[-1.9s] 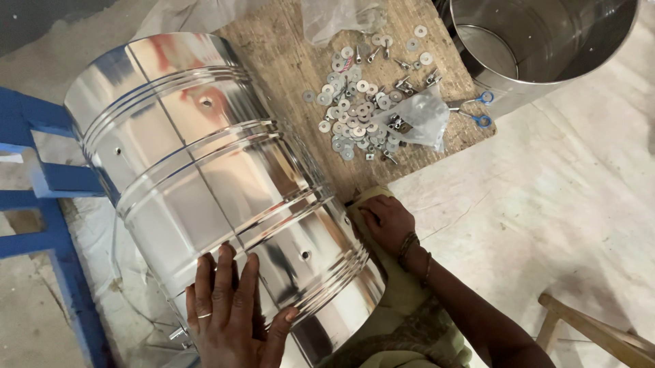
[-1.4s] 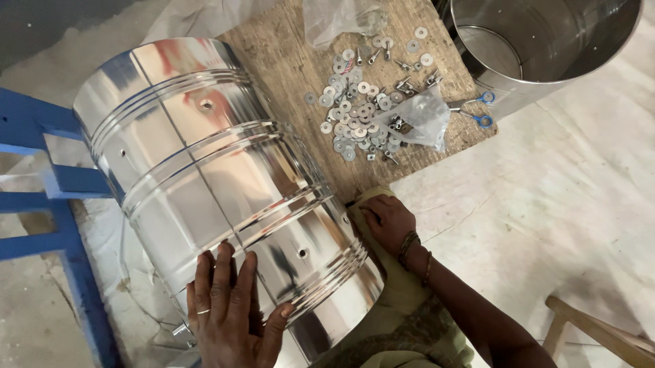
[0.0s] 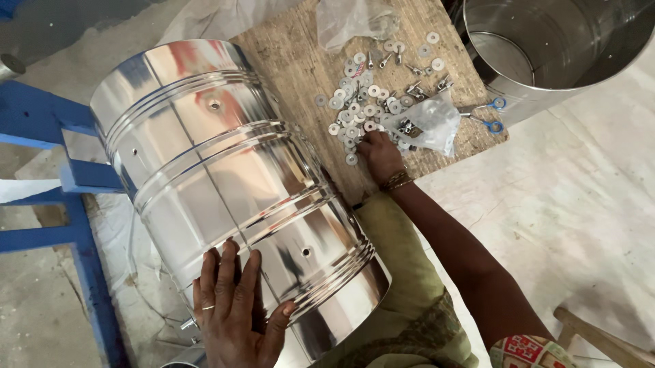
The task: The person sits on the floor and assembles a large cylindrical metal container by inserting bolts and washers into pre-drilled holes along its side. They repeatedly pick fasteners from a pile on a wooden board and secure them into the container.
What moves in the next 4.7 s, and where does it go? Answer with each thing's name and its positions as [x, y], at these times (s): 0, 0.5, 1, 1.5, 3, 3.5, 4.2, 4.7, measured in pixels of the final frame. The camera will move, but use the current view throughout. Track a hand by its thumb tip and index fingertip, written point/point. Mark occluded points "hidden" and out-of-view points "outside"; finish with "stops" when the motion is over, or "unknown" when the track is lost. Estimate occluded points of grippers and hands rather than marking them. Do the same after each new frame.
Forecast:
clear plastic bolt bag: [428, 124] [428, 124] [424, 121] [434, 107] [422, 147] [414, 117] [424, 105] [422, 88]
right hand: [362, 153]/[360, 148] [369, 159]/[363, 150] [427, 156]/[455, 127] [452, 110]/[457, 104] [433, 154]/[435, 137] [426, 100]/[425, 94] [453, 100]/[453, 88] [449, 67]/[447, 61]

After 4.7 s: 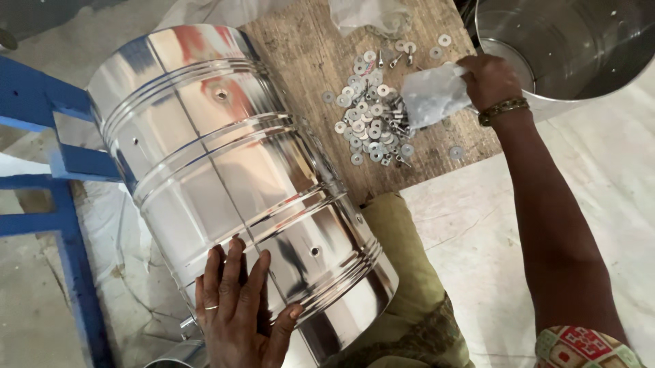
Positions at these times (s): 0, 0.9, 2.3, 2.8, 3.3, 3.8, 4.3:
large ribbed steel container with drilled holes: [242, 189] [240, 195] [239, 193] [244, 201] [250, 205] [260, 194] [254, 186]
clear plastic bolt bag: [435, 95] [452, 108] [409, 95] [421, 86] [535, 118] [437, 204] [436, 194]
right hand: [464, 76]/[462, 70] [417, 149]/[416, 144] [420, 74]/[427, 75] [449, 66]/[455, 62] [581, 135]/[565, 149] [480, 205]/[476, 204] [462, 201]/[454, 202]

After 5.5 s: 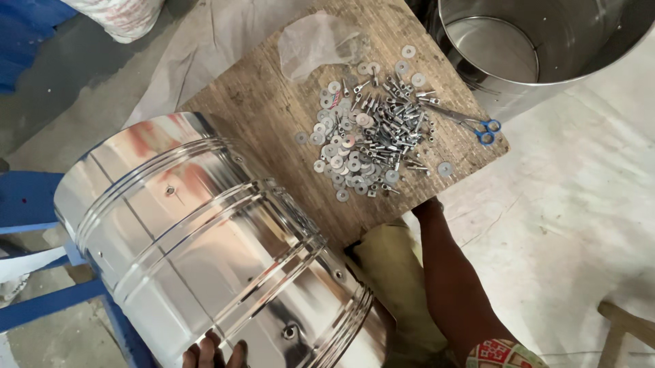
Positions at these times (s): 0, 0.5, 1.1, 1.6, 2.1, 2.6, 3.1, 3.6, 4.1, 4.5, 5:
large ribbed steel container with drilled holes: [217, 261] [208, 271] [200, 315] [197, 313] [198, 315] [197, 314] [185, 328] outside outside outside outside
flat metal washer: hidden hidden hidden hidden hidden hidden [354, 187] outside outside outside outside
left hand: [233, 349]/[230, 335] outside/[228, 348] outside/[222, 362] outside/[222, 358] outside/[222, 360] outside/[224, 359] outside/[204, 367] outside outside outside outside
right hand: [397, 183]/[393, 166] [447, 221]/[441, 216] [383, 182]/[385, 177] [379, 183]/[385, 180] [390, 168]/[389, 163] [358, 183]/[368, 170] [353, 188]/[364, 186] outside outside/[260, 363] outside outside

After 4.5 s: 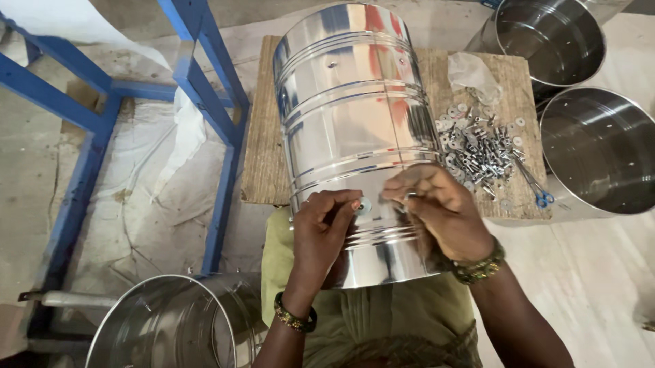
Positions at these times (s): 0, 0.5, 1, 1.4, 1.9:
small steel bolt: [410, 195] [377, 188] [377, 198] [375, 200] [371, 207]
left hand: [353, 204]/[354, 195] [359, 205]/[360, 195] [367, 209]/[358, 203] [363, 208]/[357, 201] [361, 210]/[364, 201]
right hand: [410, 201]/[404, 183] [378, 191]/[376, 169] [379, 203]/[378, 156] [378, 206]/[381, 156] [382, 198]/[389, 171]

